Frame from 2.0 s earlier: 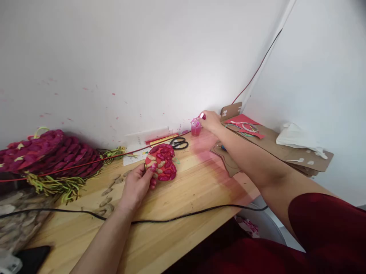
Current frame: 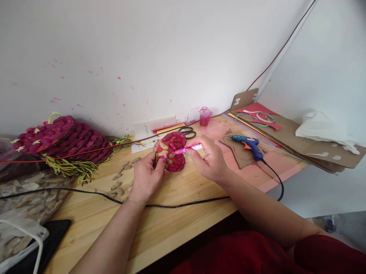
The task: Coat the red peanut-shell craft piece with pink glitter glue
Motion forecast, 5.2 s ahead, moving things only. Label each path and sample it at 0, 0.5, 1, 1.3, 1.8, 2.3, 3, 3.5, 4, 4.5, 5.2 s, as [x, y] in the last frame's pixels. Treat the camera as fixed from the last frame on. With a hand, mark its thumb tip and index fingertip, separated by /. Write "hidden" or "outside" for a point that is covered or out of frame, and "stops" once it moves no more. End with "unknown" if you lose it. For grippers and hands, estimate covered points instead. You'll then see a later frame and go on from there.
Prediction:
pink and white glue brush: [189, 149] [189, 150] [189, 151] [189, 151] [189, 151] [189, 151] [187, 152] [186, 155] [184, 156] [184, 155] [185, 151]
right hand: [189, 148]/[188, 149] [188, 149]/[187, 151] [188, 150]/[187, 152] [187, 151]/[187, 154] [189, 150]/[188, 153] [189, 150]/[188, 151] [188, 151]/[187, 153] [185, 156]/[183, 159] [184, 158]/[182, 159] [184, 156]/[183, 158] [186, 151]/[185, 153]

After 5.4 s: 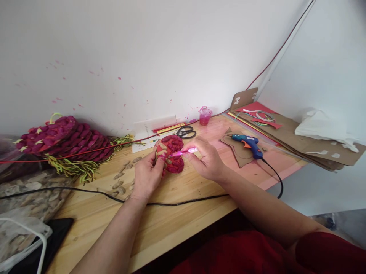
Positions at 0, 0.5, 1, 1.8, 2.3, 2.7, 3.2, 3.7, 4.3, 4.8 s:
pink and white glue brush: [184, 151] [214, 108] [208, 107] [214, 104] [190, 148] [187, 153] [188, 151] stops
right hand: [186, 151]/[185, 152] [210, 109]/[209, 109] [204, 109]/[208, 111] [212, 102]/[213, 103] [189, 148]/[188, 147] [184, 153]/[185, 152] [188, 151]/[187, 151] stops

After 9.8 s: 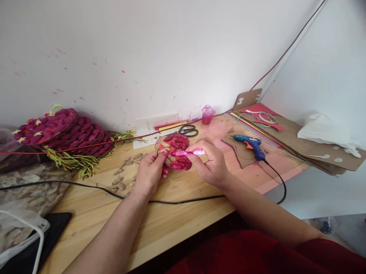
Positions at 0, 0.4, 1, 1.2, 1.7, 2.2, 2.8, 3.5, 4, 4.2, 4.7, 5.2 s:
pink and white glue brush: [190, 152] [190, 152] [192, 150] [194, 148] [194, 147] [196, 147] [196, 148] [194, 149] [195, 148] stops
right hand: [189, 152]/[188, 153] [189, 152]/[188, 153] [191, 150]/[190, 151] [193, 148]/[192, 149] [193, 148]/[193, 149] [195, 147]/[193, 149] [193, 148]/[194, 149] [193, 148]/[192, 151] [194, 147]/[194, 149] [193, 147]/[194, 149] [197, 145]/[197, 145] [197, 146]/[196, 147]

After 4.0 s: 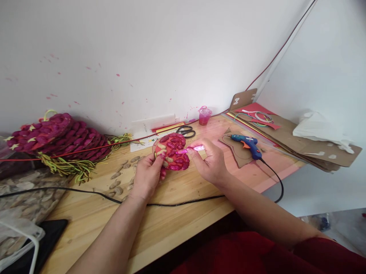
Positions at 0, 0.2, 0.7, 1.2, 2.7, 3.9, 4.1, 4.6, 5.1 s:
pink and white glue brush: [191, 149] [191, 148] [194, 146] [193, 148] [193, 148] [192, 149] [193, 148] [193, 148] [201, 141]
right hand: [190, 149]/[190, 150] [190, 149]/[190, 150] [193, 146]/[193, 146] [193, 147]/[192, 149] [192, 147]/[192, 148] [191, 148]/[190, 149] [191, 147]/[191, 149] [192, 147]/[192, 148] [200, 139]/[200, 139]

